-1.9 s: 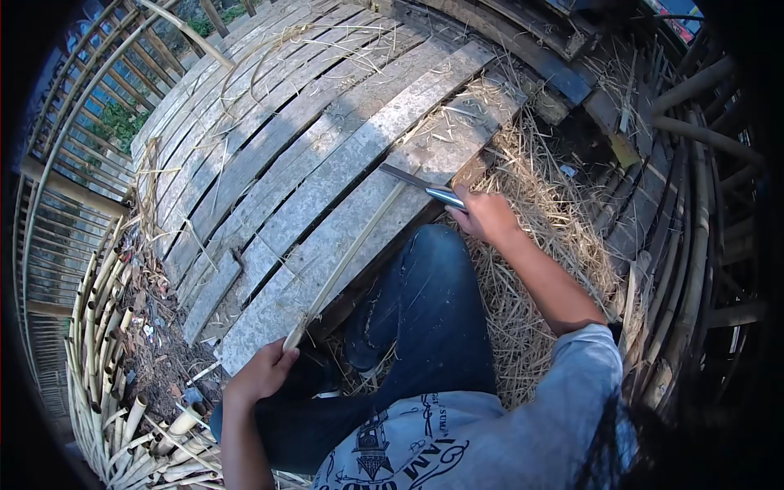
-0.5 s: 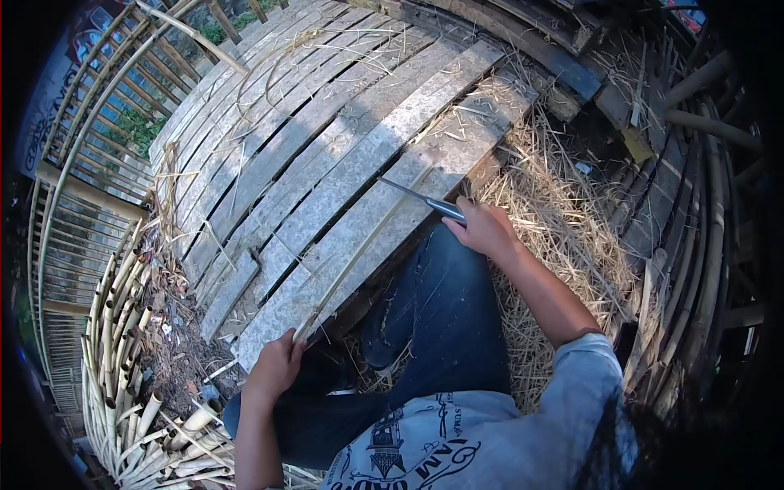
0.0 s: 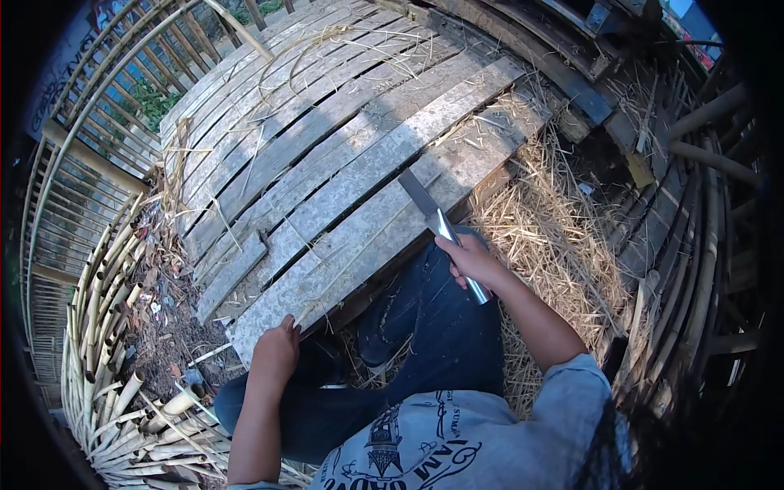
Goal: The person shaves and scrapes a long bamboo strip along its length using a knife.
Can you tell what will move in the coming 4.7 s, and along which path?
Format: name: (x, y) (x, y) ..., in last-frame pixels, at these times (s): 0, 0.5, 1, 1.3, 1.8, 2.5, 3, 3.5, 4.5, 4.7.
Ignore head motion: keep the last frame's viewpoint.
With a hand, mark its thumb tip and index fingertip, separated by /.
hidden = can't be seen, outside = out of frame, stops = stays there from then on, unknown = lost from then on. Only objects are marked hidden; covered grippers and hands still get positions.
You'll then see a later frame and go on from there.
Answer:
knife with shiny metal handle: (442, 229) (389, 285) (391, 298) stops
long thin bamboo strip: (361, 249) (373, 246) (376, 275) (368, 283) (375, 303) (369, 305) (368, 307) (367, 303) (363, 325) (364, 300)
left hand: (297, 329)/(291, 321) (307, 327)/(301, 320) (359, 380)/(359, 379) (345, 390)/(345, 385) (360, 398)/(343, 377) (379, 421)/(357, 395) (381, 430)/(357, 400) (381, 430)/(354, 396) (378, 434)/(347, 390) (383, 423)/(353, 377)
right hand: (438, 238)/(443, 254) (392, 294)/(403, 311) (378, 321)/(371, 317) (364, 317)/(359, 306) (362, 321)/(360, 316) (365, 330)/(368, 324) (368, 330)/(370, 324) (367, 327)/(369, 322) (362, 333)/(362, 331) (367, 328)/(366, 327)

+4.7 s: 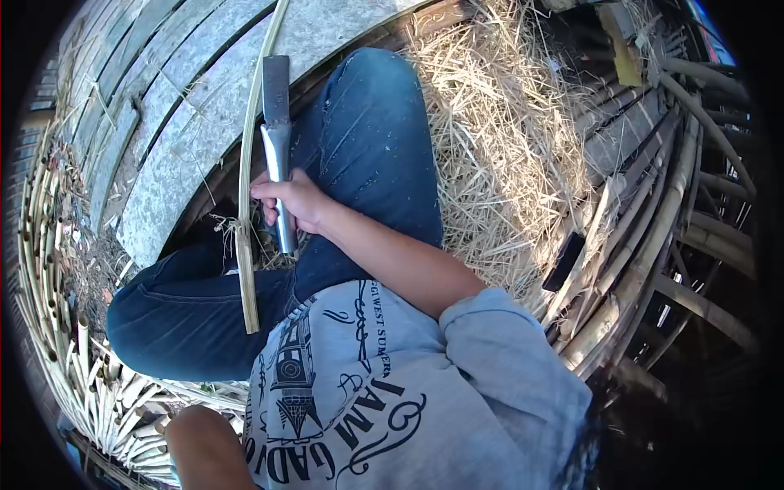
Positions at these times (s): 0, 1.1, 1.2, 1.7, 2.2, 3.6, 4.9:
knife with shiny metal handle: (278, 149) (295, 124) (297, 109) (282, 102) (296, 82) (314, 69) (302, 81)
long thin bamboo strip: (247, 153) (250, 139) (245, 134) (206, 142) (195, 144) (201, 138) (200, 133)
left hand: (270, 345)/(222, 273) (247, 311)/(202, 291) (256, 316)/(224, 303) (194, 320)/(187, 317) (155, 301)/(151, 305) (169, 285)/(163, 294) (167, 281)/(164, 288)
right hand: (252, 191)/(254, 191) (269, 157)/(275, 163) (274, 146)/(279, 153) (272, 137)/(286, 135) (293, 123)/(309, 121) (320, 112)/(321, 95) (306, 135)/(311, 126)

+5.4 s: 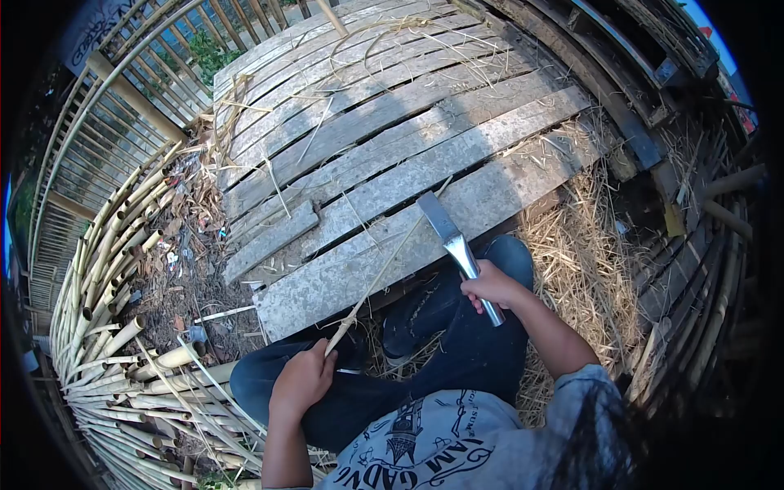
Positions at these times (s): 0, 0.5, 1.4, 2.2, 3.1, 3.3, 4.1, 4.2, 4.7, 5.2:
knife with shiny metal handle: (461, 254) (464, 239) (449, 259) (452, 254) (463, 238) (462, 236) (463, 239) (465, 233) (445, 261) (448, 271)
right hand: (461, 280)/(465, 275) (458, 273)/(461, 259) (453, 296)/(453, 287) (458, 288)/(454, 274) (461, 268)/(463, 263) (462, 269)/(466, 266) (471, 272)/(475, 271) (467, 271)/(471, 269) (456, 298)/(461, 295) (447, 305)/(452, 306)

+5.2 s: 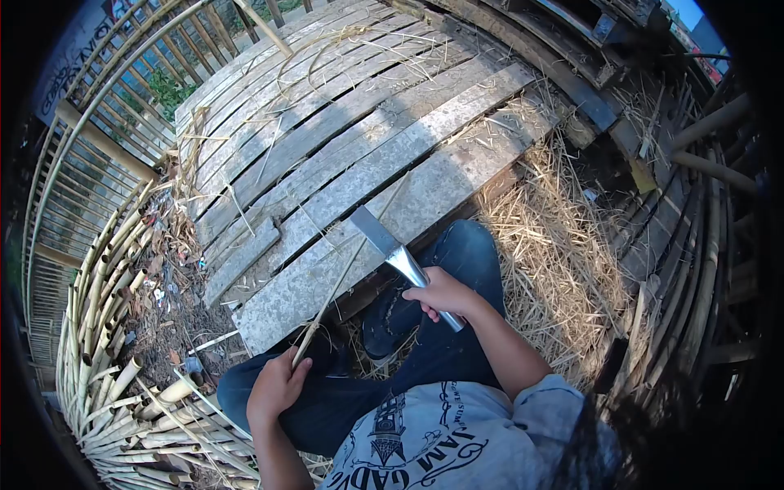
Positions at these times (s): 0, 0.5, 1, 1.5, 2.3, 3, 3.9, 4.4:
knife with shiny metal handle: (403, 262) (443, 235) (447, 221) (418, 238) (405, 263) (415, 254) (378, 296) (378, 295)
long thin bamboo strip: (345, 271) (370, 271) (377, 264) (365, 269) stops
right hand: (406, 296)/(414, 296) (443, 258)/(459, 252) (442, 244)/(455, 253) (422, 258)/(441, 254) (429, 292)/(436, 275) (426, 292)/(436, 275) (405, 330)/(408, 311) (405, 327)/(409, 309)

